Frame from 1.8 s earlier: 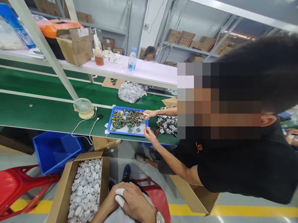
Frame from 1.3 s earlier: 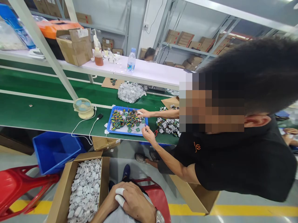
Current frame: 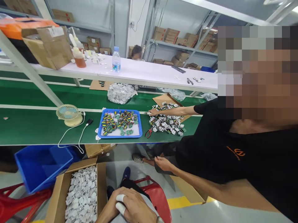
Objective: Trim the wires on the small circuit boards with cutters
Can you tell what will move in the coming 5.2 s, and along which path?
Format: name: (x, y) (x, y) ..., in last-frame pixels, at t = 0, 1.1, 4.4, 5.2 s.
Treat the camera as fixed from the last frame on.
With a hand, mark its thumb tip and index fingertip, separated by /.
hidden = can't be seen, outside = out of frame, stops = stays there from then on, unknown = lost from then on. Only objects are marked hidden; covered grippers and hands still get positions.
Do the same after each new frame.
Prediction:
cutters with white-wrapped handles: hidden (145, 113) (148, 123) (157, 131)
left hand: (127, 195)/(128, 196) (141, 132)/(142, 134) (146, 125)/(143, 124) (158, 132)/(157, 130)
right hand: (118, 203)/(117, 198) (146, 146)/(143, 145) (165, 150)/(166, 152) (158, 133)/(158, 128)

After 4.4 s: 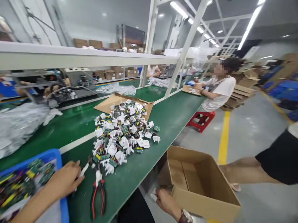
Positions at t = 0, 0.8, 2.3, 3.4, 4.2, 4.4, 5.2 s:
cutters with white-wrapped handles: (86, 167) (95, 199) (97, 190) outside outside outside (40, 216)
small green circuit board: hidden hidden (42, 215) outside outside outside outside
white plastic plug cap: hidden hidden (47, 189) outside outside outside outside
left hand: (84, 176)/(77, 178) (99, 200)/(97, 188) (35, 207)/(50, 197) outside outside outside outside
right hand: (151, 193)/(155, 197) (101, 203)/(102, 177) (85, 205)/(83, 193) outside outside outside outside/(44, 215)

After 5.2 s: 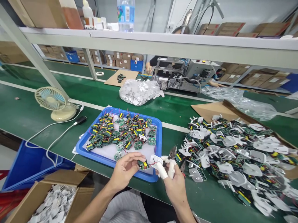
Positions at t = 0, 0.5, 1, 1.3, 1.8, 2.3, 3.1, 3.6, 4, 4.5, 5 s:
cutters with white-wrapped handles: (172, 163) (176, 164) (179, 167) (174, 170) (168, 169) (170, 166) (201, 186) (219, 199) (179, 170) (166, 164) (167, 168)
small green circuit board: (143, 165) (147, 162) (149, 164) (155, 185) (149, 180) (134, 159) (158, 142) (158, 153) (157, 164) (160, 170) (141, 161)
white plastic plug cap: (156, 161) (158, 165) (161, 166) (155, 172) (146, 164) (140, 139) (158, 135) (169, 119) (156, 149) (154, 156) (149, 153)
white plastic plug cap: (142, 138) (142, 138) (142, 138) (142, 138) (142, 138) (150, 136) (160, 134) (174, 124) stops
left hand: (140, 163)/(141, 155) (145, 163)/(142, 150) (146, 165)/(144, 152) (146, 161)/(151, 160) (150, 167)/(150, 159) (141, 143)/(143, 134) (156, 135)/(164, 133) (176, 126)/(173, 123) (156, 140)/(160, 141) (153, 148)/(157, 150) (151, 153)/(149, 146)
right hand: (157, 161)/(160, 159) (162, 164)/(162, 161) (165, 167)/(164, 162) (160, 170)/(159, 164) (161, 167)/(159, 158) (166, 166)/(166, 155) (199, 188)/(185, 178) (217, 198)/(207, 186) (181, 175)/(179, 164) (175, 168)/(174, 175) (176, 173)/(174, 176)

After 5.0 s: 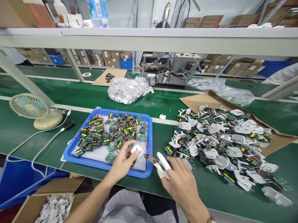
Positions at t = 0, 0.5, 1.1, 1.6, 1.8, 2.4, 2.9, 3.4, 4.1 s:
cutters with white-wrapped handles: (156, 162) (153, 165) (152, 168) (153, 171) (152, 172) (153, 174) (153, 177) (156, 176) (155, 170)
small green circuit board: (130, 159) (128, 162) (128, 165) (128, 167) (129, 171) (130, 173) (128, 173) (128, 173) (130, 174)
white plastic plug cap: (137, 151) (136, 158) (136, 161) (137, 165) (137, 166) (137, 167) (136, 169) (137, 167) (137, 171)
left hand: (139, 149)/(138, 143) (137, 154)/(140, 152) (138, 155)/(142, 154) (140, 159)/(143, 158) (143, 176)/(143, 157) (139, 173)/(143, 159) (140, 176)/(142, 161) (142, 175)/(142, 158) (140, 176)/(145, 160)
right hand: (165, 165)/(163, 169) (166, 168)/(167, 175) (164, 170)/(167, 179) (164, 174)/(163, 177) (162, 174)/(162, 178) (164, 174)/(164, 182) (166, 179)/(165, 185) (165, 180)/(157, 173) (167, 171)/(167, 175)

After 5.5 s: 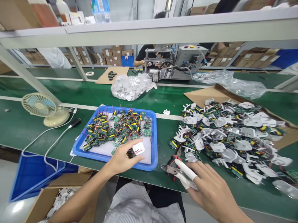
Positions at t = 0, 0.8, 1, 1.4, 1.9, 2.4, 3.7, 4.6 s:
cutters with white-wrapped handles: (176, 173) (161, 160) (162, 160) (161, 162) (172, 163) (183, 162) (187, 173) (178, 159)
small green circuit board: (131, 153) (135, 164) (135, 164) (137, 165) (142, 165) hidden hidden hidden
white plastic plug cap: (138, 149) (143, 155) (143, 155) (144, 156) (149, 152) (138, 128) (166, 112) (166, 112)
circuit board wired to white plug: hidden hidden hidden hidden hidden hidden (195, 117) (143, 149)
left hand: (142, 156)/(142, 140) (146, 161)/(148, 147) (147, 161)/(148, 145) (147, 161)/(147, 145) (151, 163)/(144, 143) (141, 142)/(135, 126) (204, 122)/(200, 115) (138, 130)/(151, 138)
right hand: (188, 171)/(182, 171) (174, 163)/(173, 169) (174, 164)/(175, 171) (172, 165)/(172, 170) (169, 162)/(166, 153) (181, 162)/(183, 151) (196, 179)/(191, 169) (177, 159)/(176, 145)

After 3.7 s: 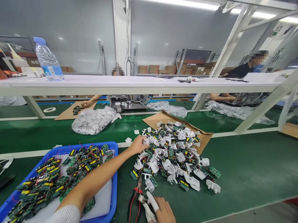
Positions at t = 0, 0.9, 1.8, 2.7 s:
cutters with white-wrapped handles: (146, 206) (125, 193) (107, 191) (113, 193)
circuit board wired to white plug: (145, 142) (92, 194) (90, 200) (95, 203)
left hand: (151, 145)/(148, 139) (86, 171)/(105, 175) (95, 195)/(93, 185) (97, 201)/(95, 199)
right hand: (155, 210)/(148, 199) (125, 194)/(124, 176) (98, 197)/(103, 189) (105, 193)/(108, 193)

